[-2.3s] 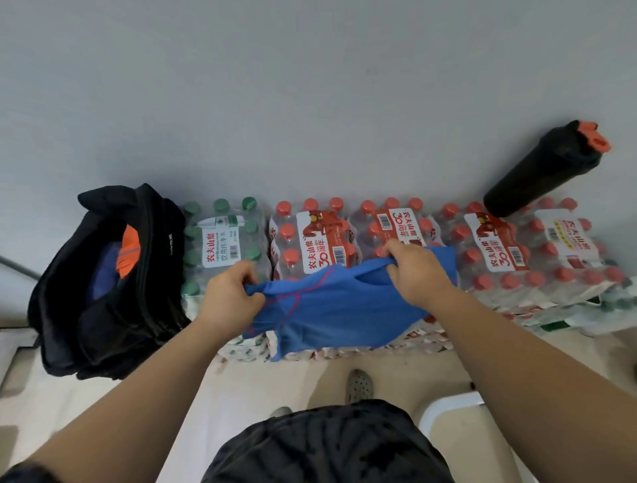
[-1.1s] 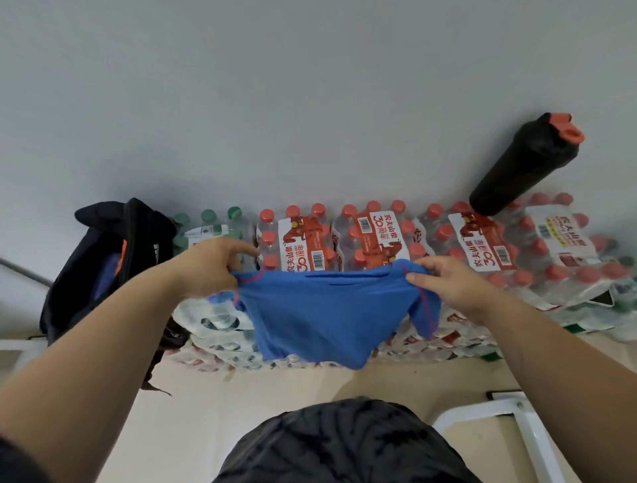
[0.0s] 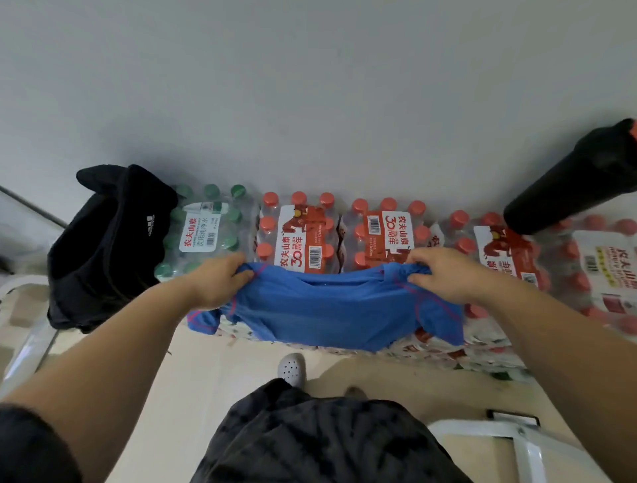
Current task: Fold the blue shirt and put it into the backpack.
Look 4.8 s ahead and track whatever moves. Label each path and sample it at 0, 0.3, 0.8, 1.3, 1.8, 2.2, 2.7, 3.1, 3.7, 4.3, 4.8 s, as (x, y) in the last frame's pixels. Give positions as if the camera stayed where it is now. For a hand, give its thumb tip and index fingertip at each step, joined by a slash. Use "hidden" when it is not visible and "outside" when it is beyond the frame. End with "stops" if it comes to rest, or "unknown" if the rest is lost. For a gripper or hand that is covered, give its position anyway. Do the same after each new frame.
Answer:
blue T-shirt: (326, 305) (321, 255) (317, 251) (332, 248) (338, 253) (337, 252) (347, 250) (347, 250) (335, 251) (330, 252) (325, 256)
left hand: (250, 270)/(240, 277) (249, 190)/(238, 188) (295, 240)/(283, 205) (351, 242)/(350, 209) (378, 257)/(367, 216) (380, 256)/(368, 215) (393, 255)/(384, 211) (400, 252)/(388, 208) (363, 262)/(346, 207) (254, 226)/(239, 206) (238, 243)/(231, 241)
right hand: (409, 277)/(408, 275) (412, 199)/(416, 196) (344, 252)/(370, 220) (395, 242)/(392, 215) (410, 231)/(421, 205) (427, 239)/(441, 238) (450, 214)/(447, 221) (453, 213)/(449, 225) (379, 245)/(382, 228) (357, 243)/(382, 210) (299, 257)/(309, 224)

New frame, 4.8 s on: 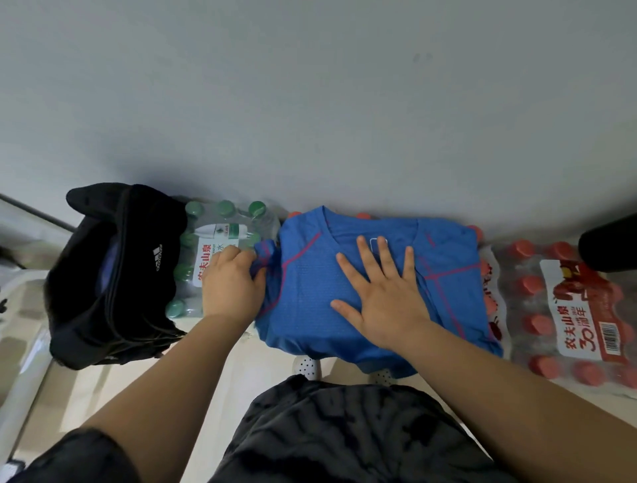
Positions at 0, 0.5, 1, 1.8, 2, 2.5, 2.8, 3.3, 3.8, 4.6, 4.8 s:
blue T-shirt: (363, 294) (365, 288) (372, 292) (377, 292) (377, 293) (377, 303) (382, 294) (384, 314) (382, 317) (393, 277) (389, 291)
left hand: (260, 274)/(252, 272) (251, 258)/(250, 244) (316, 256)/(324, 246) (307, 241)/(301, 216) (304, 242)/(298, 235) (289, 245)/(291, 237) (286, 208)/(286, 212) (292, 256)/(289, 256) (305, 267)/(305, 253) (305, 174)/(300, 175) (298, 202)/(294, 202)
right hand: (334, 299)/(344, 254) (301, 296)/(309, 248) (411, 250)/(420, 224) (441, 254)/(444, 223) (441, 254)/(446, 241) (456, 267)/(469, 263) (476, 226)/(482, 226) (492, 274)/(498, 261) (476, 261)/(472, 249) (514, 188)/(531, 190) (499, 229)/(514, 230)

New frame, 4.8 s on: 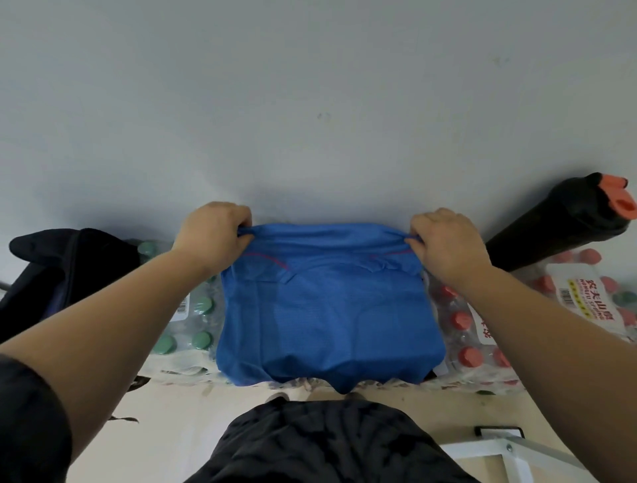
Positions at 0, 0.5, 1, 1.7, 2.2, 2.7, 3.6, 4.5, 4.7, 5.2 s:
blue T-shirt: (331, 304) (330, 322) (331, 321) (336, 297) (333, 314) (335, 315) (331, 292) (329, 285) (332, 297) (326, 301)
left hand: (244, 232)/(240, 233) (251, 323)/(237, 321) (261, 288)/(255, 266) (246, 232)/(252, 224) (251, 304)/(250, 297) (269, 284)/(262, 257) (247, 290)/(250, 285) (258, 274)/(255, 268) (251, 311)/(253, 300) (265, 304)/(253, 285)
right hand: (415, 242)/(424, 241) (399, 313)/(412, 308) (384, 278)/(387, 260) (403, 230)/(411, 226) (407, 287)/(405, 277) (387, 269)/(382, 245) (408, 281)/(405, 270) (392, 268)/(396, 255) (403, 297)/(404, 283) (365, 294)/(375, 277)

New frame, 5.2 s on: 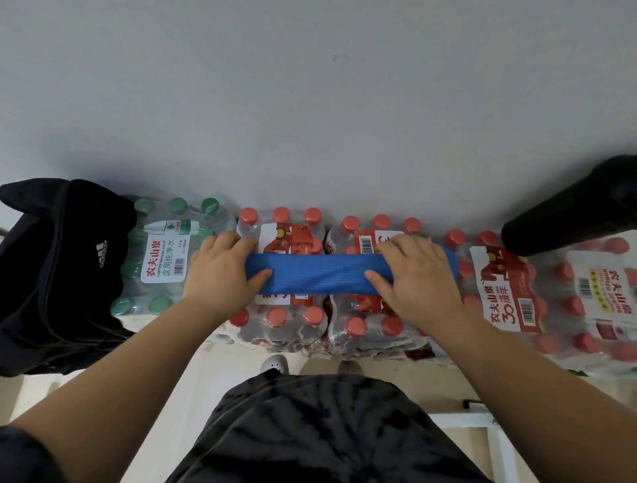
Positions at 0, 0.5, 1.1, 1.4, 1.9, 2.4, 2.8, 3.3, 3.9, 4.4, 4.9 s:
blue T-shirt: (328, 274) (318, 275) (300, 264) (316, 260) (387, 269) (403, 271) (394, 271) (391, 270) (383, 268) (365, 259) (421, 264)
left hand: (265, 272)/(253, 252) (259, 280)/(246, 268) (230, 250)/(233, 232) (229, 230)/(234, 207) (420, 266)/(421, 247) (413, 287)/(407, 259) (437, 323)/(433, 275) (352, 262)/(334, 237) (363, 265)/(344, 227) (352, 257)/(347, 230) (434, 282)/(426, 248)
right hand: (370, 270)/(383, 252) (332, 287)/(350, 247) (323, 286)/(352, 250) (350, 296)/(391, 258) (440, 276)/(446, 246) (438, 271)/(431, 268) (450, 274)/(445, 254) (433, 296)/(428, 260) (393, 311)/(392, 269) (363, 308)/(361, 265) (449, 259)/(439, 235)

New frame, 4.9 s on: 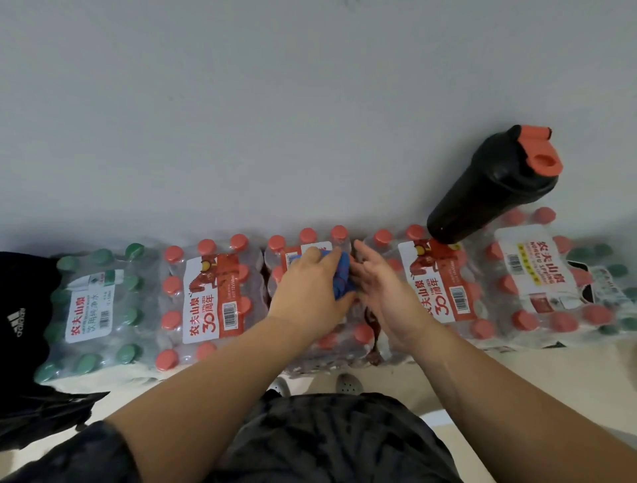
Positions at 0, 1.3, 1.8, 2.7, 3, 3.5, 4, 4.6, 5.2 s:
blue T-shirt: (336, 273) (281, 273) (45, 332) (26, 368) (67, 375) (56, 377) (50, 382) stops
black backpack: (25, 344) (25, 344) (25, 344) (21, 346) (13, 349) (8, 350) outside (14, 356) outside
left hand: (351, 289)/(341, 255) (271, 272)/(268, 232) outside outside (17, 387)/(37, 370) (9, 389)/(44, 359) outside outside outside
right hand: (360, 263)/(351, 241) (297, 274)/(296, 265) (23, 341)/(14, 328) outside outside outside outside outside outside

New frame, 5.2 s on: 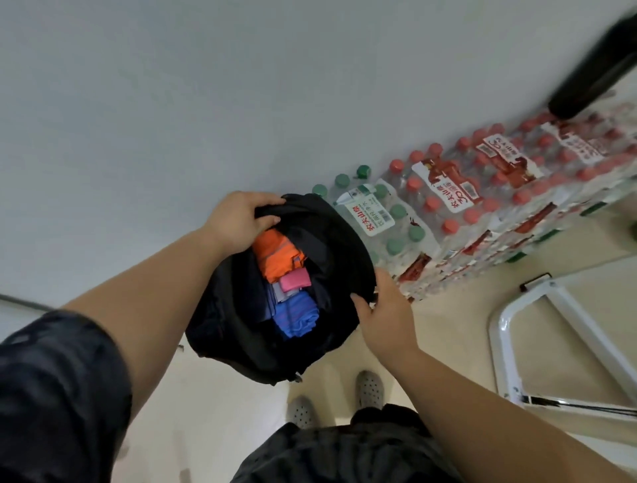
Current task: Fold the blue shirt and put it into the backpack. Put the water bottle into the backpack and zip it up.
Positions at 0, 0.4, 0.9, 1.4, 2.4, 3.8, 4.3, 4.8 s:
black backpack: (284, 289) (266, 299) (318, 343) (580, 191) (473, 125) (581, 58) (581, 58) (531, 111)
black shaker bottle with orange cap: (595, 68) (595, 68) (595, 68) (595, 68) (595, 68) (597, 74) (568, 42) (517, 36)
left hand: (274, 221)/(281, 200) (227, 214)/(237, 199) (198, 199)/(207, 154) unknown
right hand: (353, 294)/(361, 273) (340, 279)/(336, 261) (425, 204)/(426, 160) outside (538, 31)/outside outside (587, 79)/(575, 80) (518, 142)/(500, 144)

